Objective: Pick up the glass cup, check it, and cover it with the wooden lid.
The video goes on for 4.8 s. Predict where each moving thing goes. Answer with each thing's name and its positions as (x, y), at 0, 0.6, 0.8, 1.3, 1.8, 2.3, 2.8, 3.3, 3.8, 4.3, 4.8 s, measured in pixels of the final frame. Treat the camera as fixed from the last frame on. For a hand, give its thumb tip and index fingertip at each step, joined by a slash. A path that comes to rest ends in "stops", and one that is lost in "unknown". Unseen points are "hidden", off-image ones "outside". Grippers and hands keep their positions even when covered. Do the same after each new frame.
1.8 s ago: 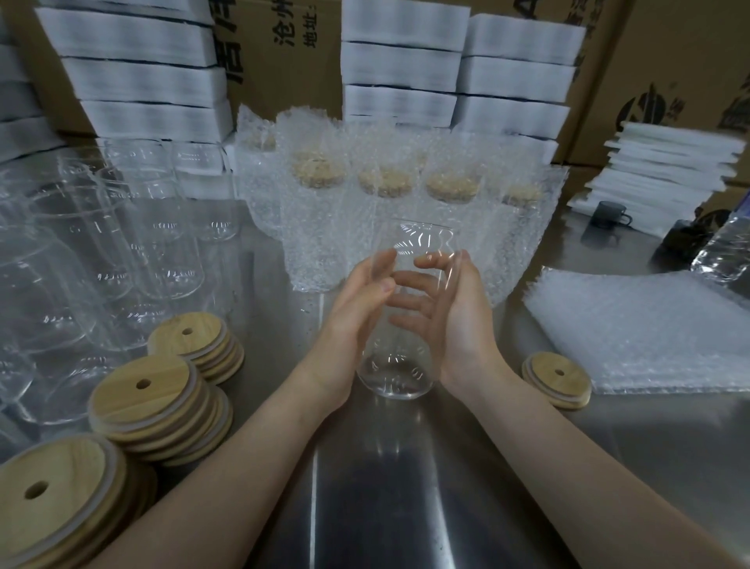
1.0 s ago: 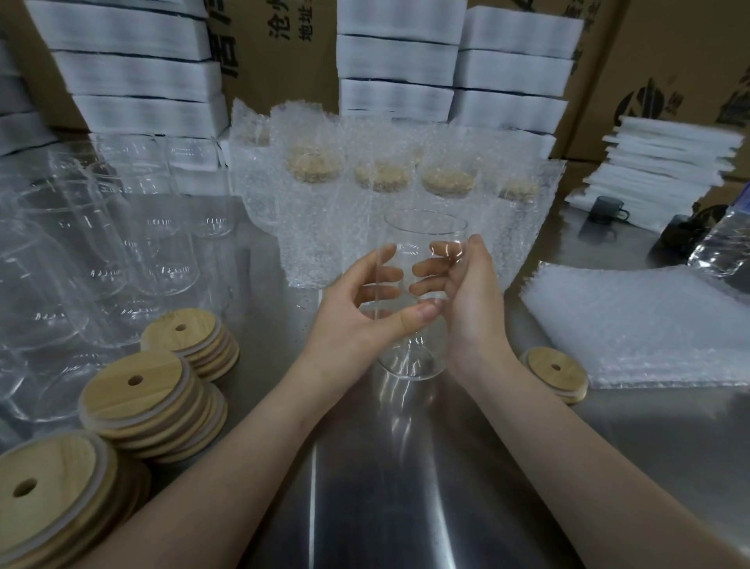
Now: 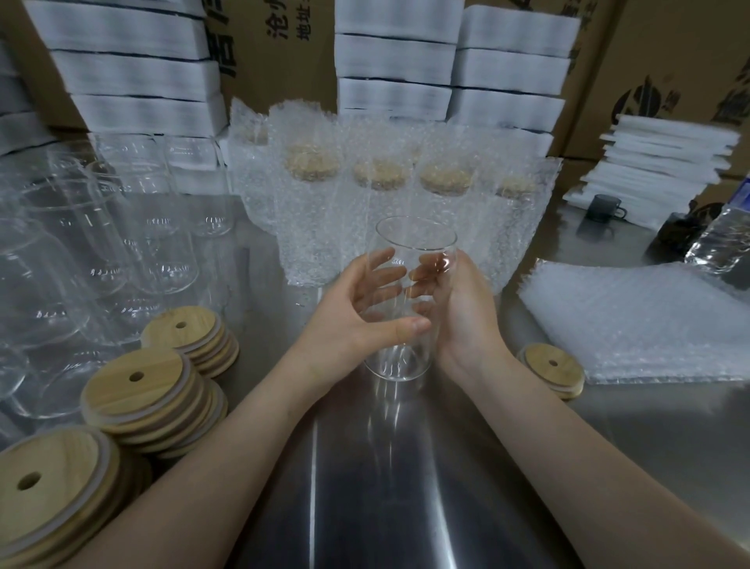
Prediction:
clear glass cup: (405, 299) (389, 285) (386, 278) (378, 287) (390, 272) (381, 270) (324, 246) (338, 267) (336, 271) (338, 268) (338, 255)
round wooden lid: (552, 368) (552, 368) (552, 368) (552, 368) (552, 368) (552, 368) (552, 368) (552, 368) (552, 368) (552, 368) (490, 349)
left hand: (423, 333)/(397, 257) (410, 307)/(373, 236) (421, 313)/(372, 226) (409, 331)/(395, 238) (400, 315)/(367, 223) (395, 320)/(367, 224) (315, 227)/(319, 228) (311, 228)/(328, 251) (296, 230)/(359, 254) (289, 235)/(342, 262) (326, 230)/(282, 215)
right hand: (442, 252)/(422, 261) (426, 221)/(400, 217) (435, 219)/(404, 211) (431, 234)/(430, 253) (400, 277)/(397, 230) (435, 238)/(404, 222) (404, 239)/(390, 220) (335, 330)/(368, 241) (382, 266)/(363, 233) (338, 312)/(369, 244) (455, 271)/(471, 305)

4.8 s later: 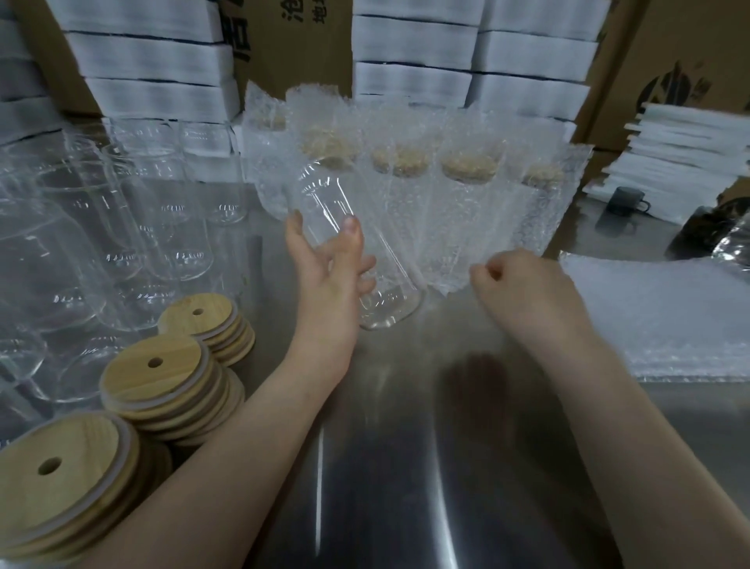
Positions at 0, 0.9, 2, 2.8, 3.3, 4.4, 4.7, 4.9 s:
round wooden lid: (508, 339) (434, 317) (441, 279) (436, 273) (448, 273) (453, 264) (447, 266) (442, 263)
left hand: (347, 217)/(300, 201) (386, 258)/(314, 205) (401, 269)/(316, 214) (397, 268)/(331, 226) stops
right hand: (478, 262)/(494, 298) (412, 305)/(410, 288) (403, 285)/(420, 258) (418, 276)/(418, 241) (440, 239)/(431, 239) (464, 224)/(447, 250) (429, 248)/(446, 244) (414, 268)/(435, 222)

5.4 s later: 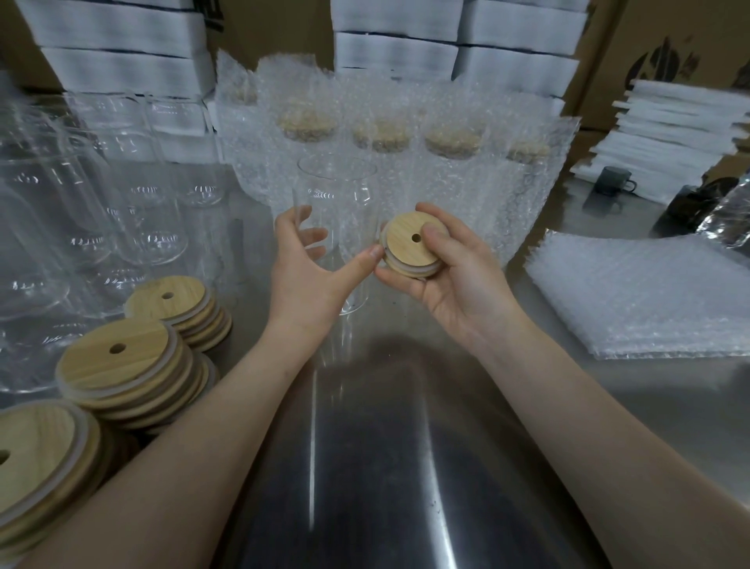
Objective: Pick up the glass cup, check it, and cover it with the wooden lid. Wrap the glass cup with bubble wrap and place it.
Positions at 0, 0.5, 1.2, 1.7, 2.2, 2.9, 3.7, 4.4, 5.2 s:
clear glass cup: (337, 235) (370, 219) (374, 238) (369, 237) (335, 214) (275, 227) stops
round wooden lid: (415, 243) (450, 220) (427, 206) (415, 205) (350, 160) (268, 154) stops
bubble wrap bag: (640, 290) (640, 290) (640, 290) (640, 290) (640, 290) (646, 288) (484, 286) (465, 313) (444, 315)
left hand: (378, 246)/(311, 205) (392, 263)/(325, 200) (387, 285)/(352, 192) (378, 282)/(345, 194) (376, 242)/(296, 187) (321, 224)/(217, 190) (442, 260)/(417, 231) (402, 289)/(405, 267) (380, 296)/(394, 262)
right hand: (418, 231)/(408, 211) (481, 189)/(458, 179) (427, 207)/(428, 166) (420, 213)/(414, 172) (570, 206)/(541, 209) (588, 242)/(575, 250) (434, 220)/(437, 204) (381, 257)/(401, 245) (427, 264)/(401, 253)

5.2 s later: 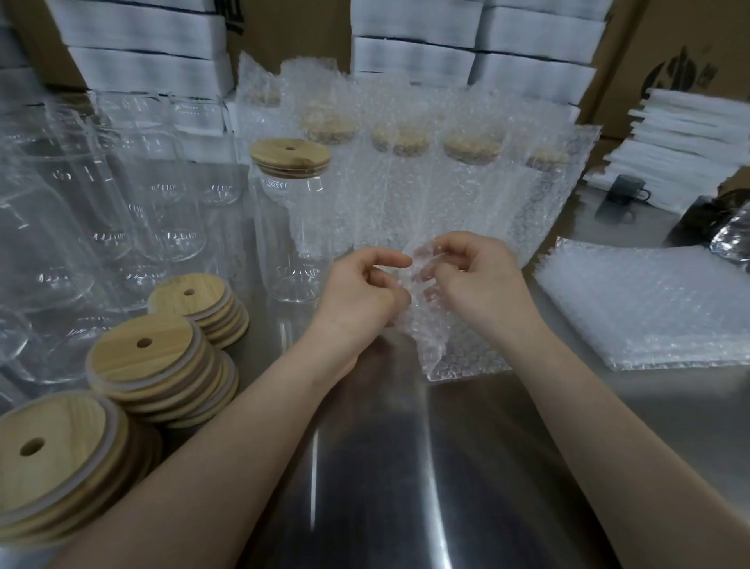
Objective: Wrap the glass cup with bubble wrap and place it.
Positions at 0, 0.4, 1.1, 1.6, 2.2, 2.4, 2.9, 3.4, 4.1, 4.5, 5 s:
clear glass cup: (293, 231) (293, 231) (293, 231) (337, 186) (437, 195) (446, 198) (454, 210) (464, 209) (414, 237) (451, 212) (421, 236)
round wooden lid: (291, 156) (291, 156) (291, 156) (370, 115) (515, 118) (510, 118) (513, 126) (534, 141) (443, 155) (512, 125) (444, 148)
bubble wrap bag: (466, 319) (473, 305) (481, 312) (487, 316) (464, 331) (462, 334) (442, 325) (436, 313) (404, 292) (420, 281) (407, 267)
left hand: (396, 299)/(411, 266) (382, 281)/(392, 267) unknown
right hand: (444, 269)/(419, 257) (482, 242)/(450, 221) (264, 211)/(301, 105) (329, 178)/(382, 115) (484, 158)/(522, 124) (483, 163)/(522, 118) (481, 171)/(525, 120) (494, 162)/(547, 135) (414, 209)/(457, 152) (466, 173)/(521, 130) (413, 199)/(455, 144)

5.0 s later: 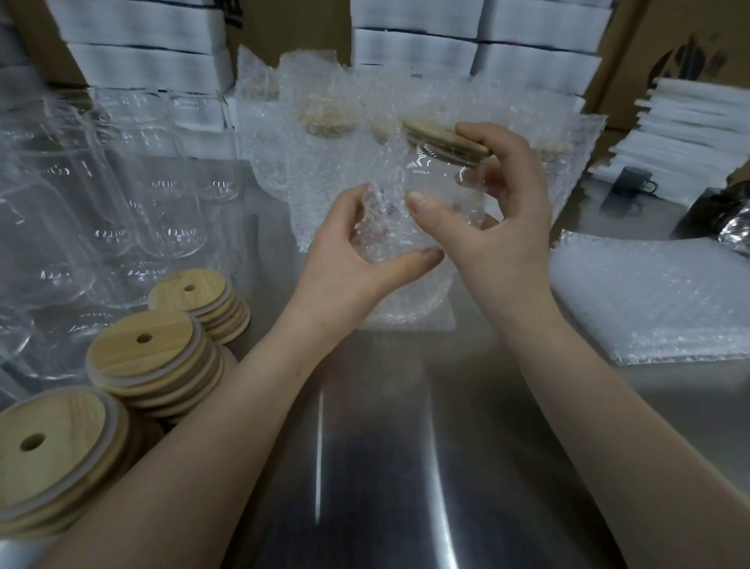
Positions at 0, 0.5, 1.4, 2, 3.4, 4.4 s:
clear glass cup: (422, 229) (405, 244) (390, 256) (395, 262) (397, 267) (379, 232)
round wooden lid: (445, 138) (418, 160) (395, 174) (406, 181) (404, 185) (378, 162)
bubble wrap bag: (407, 258) (401, 259) (393, 244) (397, 238) (398, 247) (378, 220)
left hand: (439, 249)/(392, 206) (431, 244)/(368, 182) (394, 205)/(385, 179) (358, 171)/(357, 173) (343, 195)/(361, 173) (411, 258)/(326, 152)
right hand: (414, 191)/(457, 134) (405, 202)/(426, 152) (453, 180)/(452, 177) (462, 188)/(452, 156) (454, 197)/(457, 180) (395, 215)/(411, 175)

